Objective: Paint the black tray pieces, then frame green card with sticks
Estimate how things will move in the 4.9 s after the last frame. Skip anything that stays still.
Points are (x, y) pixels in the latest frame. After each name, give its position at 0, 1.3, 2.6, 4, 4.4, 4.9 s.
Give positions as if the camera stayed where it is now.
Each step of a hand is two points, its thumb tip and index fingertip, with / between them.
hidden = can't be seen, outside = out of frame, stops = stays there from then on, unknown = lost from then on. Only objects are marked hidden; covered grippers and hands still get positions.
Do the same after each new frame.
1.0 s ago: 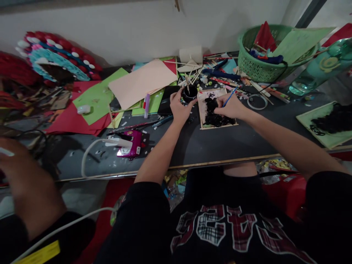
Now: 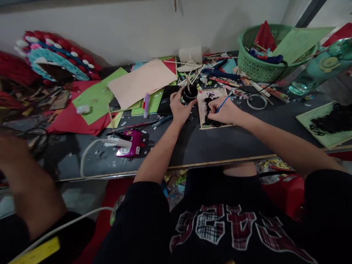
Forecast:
small jar of black paint: (189, 94) (191, 94) (192, 96) (191, 95) (190, 94) (182, 91)
blue paintbrush: (222, 105) (224, 115) (228, 133) (233, 131) (222, 123) (202, 103)
left hand: (198, 100)/(185, 88) (199, 99)/(187, 89) (199, 101)/(187, 88) (200, 100)/(188, 90) (199, 100)/(187, 89) (190, 94)/(179, 87)
right hand: (210, 115)/(216, 114) (210, 118)/(218, 119) (212, 128)/(218, 133) (217, 126)/(224, 131) (205, 120)/(216, 123) (199, 115)/(202, 115)

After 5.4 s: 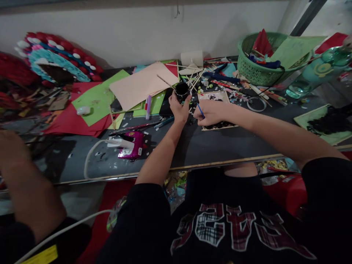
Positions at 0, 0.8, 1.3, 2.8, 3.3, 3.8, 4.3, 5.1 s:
small jar of black paint: (181, 92) (186, 94) (187, 94) (187, 95) (187, 95) (191, 99) (187, 98) (193, 103)
blue paintbrush: (201, 111) (207, 107) (200, 107) (232, 109) (229, 106) (249, 106) (245, 105) (249, 106)
left hand: (189, 94)/(178, 89) (194, 97)/(182, 90) (194, 99)/(183, 91) (196, 99)/(183, 90) (195, 99)/(183, 91) (201, 101)/(188, 93) (195, 101)/(184, 91) (201, 105)/(189, 95)
right hand: (200, 121)/(203, 123) (193, 118)/(205, 117) (198, 116)/(203, 119) (216, 110)/(229, 115) (215, 106)/(229, 109) (243, 95)/(250, 105) (239, 97)/(241, 105) (239, 98)/(244, 103)

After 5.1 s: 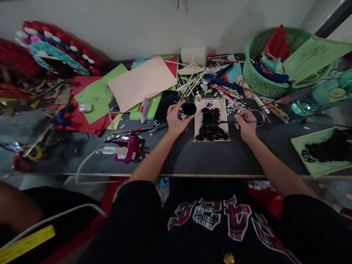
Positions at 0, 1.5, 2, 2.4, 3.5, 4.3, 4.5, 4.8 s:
blue paintbrush: (244, 122) (221, 118) (226, 114) (232, 108) (222, 122) (223, 120) (225, 123) (225, 121)
right hand: (234, 114)/(240, 117) (206, 127)/(216, 124) (207, 121)/(219, 120) (209, 106)/(222, 111) (206, 128)/(219, 124) (207, 125)/(223, 123) stops

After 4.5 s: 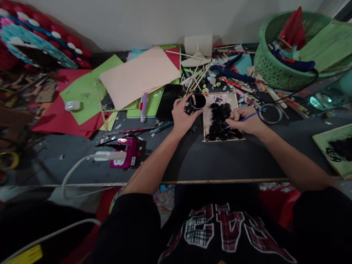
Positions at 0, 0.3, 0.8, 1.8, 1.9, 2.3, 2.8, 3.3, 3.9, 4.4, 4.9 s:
blue paintbrush: (242, 120) (243, 118) (239, 123) (235, 127) (237, 126) (244, 128) (243, 132) (239, 142) (240, 153) (237, 146) (268, 119)
right hand: (222, 124)/(238, 124) (223, 123)/(240, 123) (218, 125)/(238, 128) (217, 127)/(231, 131) (217, 126)/(231, 131) (224, 127)/(239, 134) (223, 129)/(236, 136) (221, 134)/(231, 143) (223, 141)/(230, 152) (227, 135)/(237, 145) (244, 112)/(262, 121)

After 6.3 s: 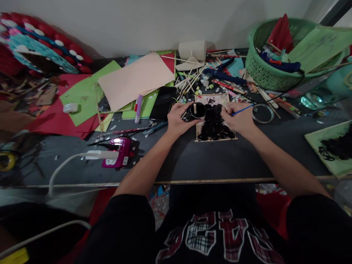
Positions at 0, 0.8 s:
blue paintbrush: (237, 113) (215, 105)
right hand: (218, 108)/(235, 115) (196, 104)/(211, 108)

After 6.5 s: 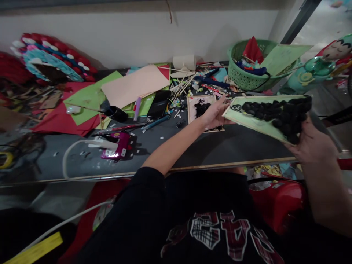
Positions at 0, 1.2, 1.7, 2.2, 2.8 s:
green framed card with black pieces: (269, 115) (167, 88) (156, 91) (147, 80) (148, 81)
left hand: (228, 94)/(241, 105) (133, 79)/(159, 73) (124, 85)/(148, 79) (143, 79)/(144, 77) (193, 98)/(195, 98)
right hand: (302, 120)/(292, 109) (190, 68)/(177, 86) (169, 76)/(167, 89) (180, 78)/(181, 79) (218, 114)/(222, 118)

